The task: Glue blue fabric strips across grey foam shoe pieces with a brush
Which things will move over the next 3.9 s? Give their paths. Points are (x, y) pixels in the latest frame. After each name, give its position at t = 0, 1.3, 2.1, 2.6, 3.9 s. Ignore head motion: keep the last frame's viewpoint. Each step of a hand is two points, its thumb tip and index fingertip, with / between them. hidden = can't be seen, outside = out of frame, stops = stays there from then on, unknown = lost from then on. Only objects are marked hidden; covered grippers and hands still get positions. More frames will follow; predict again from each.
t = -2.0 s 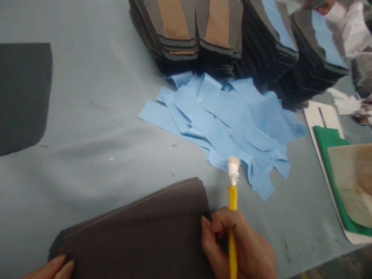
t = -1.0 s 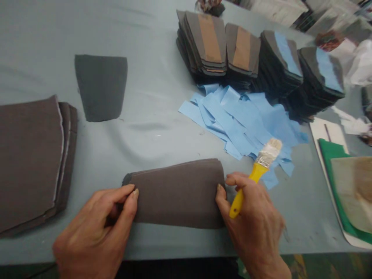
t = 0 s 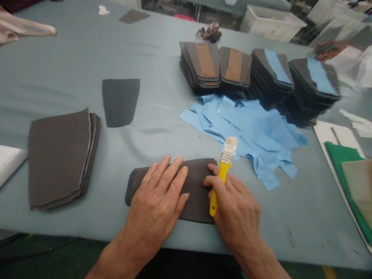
yellow-handled glue brush: (223, 174) (211, 171) (241, 174) (213, 168) (216, 166)
left hand: (182, 190)/(186, 171) (186, 188)/(186, 165) (188, 190)/(187, 165) (188, 191)/(187, 165) (166, 193)/(165, 165)
right hand: (215, 184)/(206, 186) (195, 183)/(194, 176) (216, 186)/(217, 175) (208, 186)/(195, 173) (207, 185)/(197, 175)

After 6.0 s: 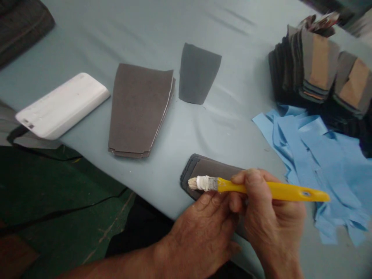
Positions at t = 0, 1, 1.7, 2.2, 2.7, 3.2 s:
yellow-handled glue brush: (256, 190) (272, 185) (284, 190) (260, 211) outside outside
left hand: (242, 240)/(246, 205) (240, 240)/(246, 201) (243, 242)/(244, 200) (240, 232)/(247, 202) (243, 237)/(243, 199) (234, 232)/(244, 198)
right hand: (246, 165)/(233, 187) (255, 162)/(238, 178) (270, 163)/(246, 177) (249, 187)/(232, 201) outside outside

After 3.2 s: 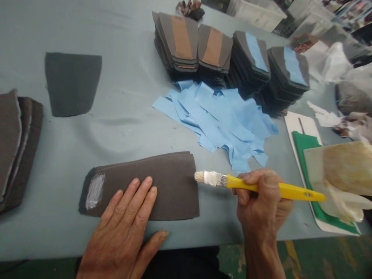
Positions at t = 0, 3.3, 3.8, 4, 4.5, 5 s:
yellow-handled glue brush: (257, 187) (205, 90) (215, 80) (239, 72) (218, 158) (111, 175)
blue fabric strip: hidden hidden hidden (222, 102) (168, 198) (103, 218)
right hand: (263, 169)/(244, 185) (185, 102)/(190, 98) (195, 92)/(197, 94) (213, 86)/(215, 90) (173, 168)/(173, 180) (90, 193)/(103, 192)

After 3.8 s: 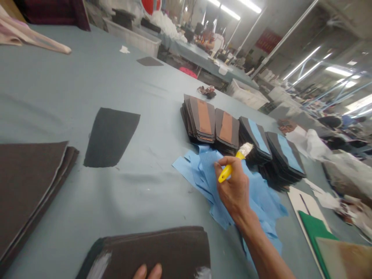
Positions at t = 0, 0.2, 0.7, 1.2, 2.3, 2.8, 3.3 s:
yellow-handled glue brush: (236, 161) (264, 173) outside outside (137, 248) stops
blue fabric strip: hidden (248, 192) outside outside outside outside outside
right hand: (217, 165)/(218, 165) (240, 175)/(241, 177) outside outside (116, 275)/outside (117, 273)/outside (116, 277)/outside

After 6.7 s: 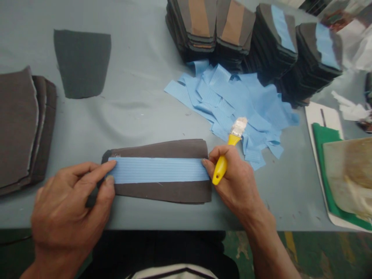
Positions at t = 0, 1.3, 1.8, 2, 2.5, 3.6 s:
yellow-handled glue brush: (230, 149) (224, 190) (229, 197) (219, 186) (204, 184) (204, 188)
left hand: (110, 180)/(111, 162) (146, 196)/(152, 168) (177, 204)/(177, 173) (176, 202)/(177, 174) (183, 211)/(178, 175) (176, 207)/(175, 176)
right hand: (207, 161)/(210, 160) (203, 198)/(197, 208) (204, 202)/(202, 212) (193, 201)/(192, 201) (176, 204)/(178, 191) (181, 200)/(184, 189)

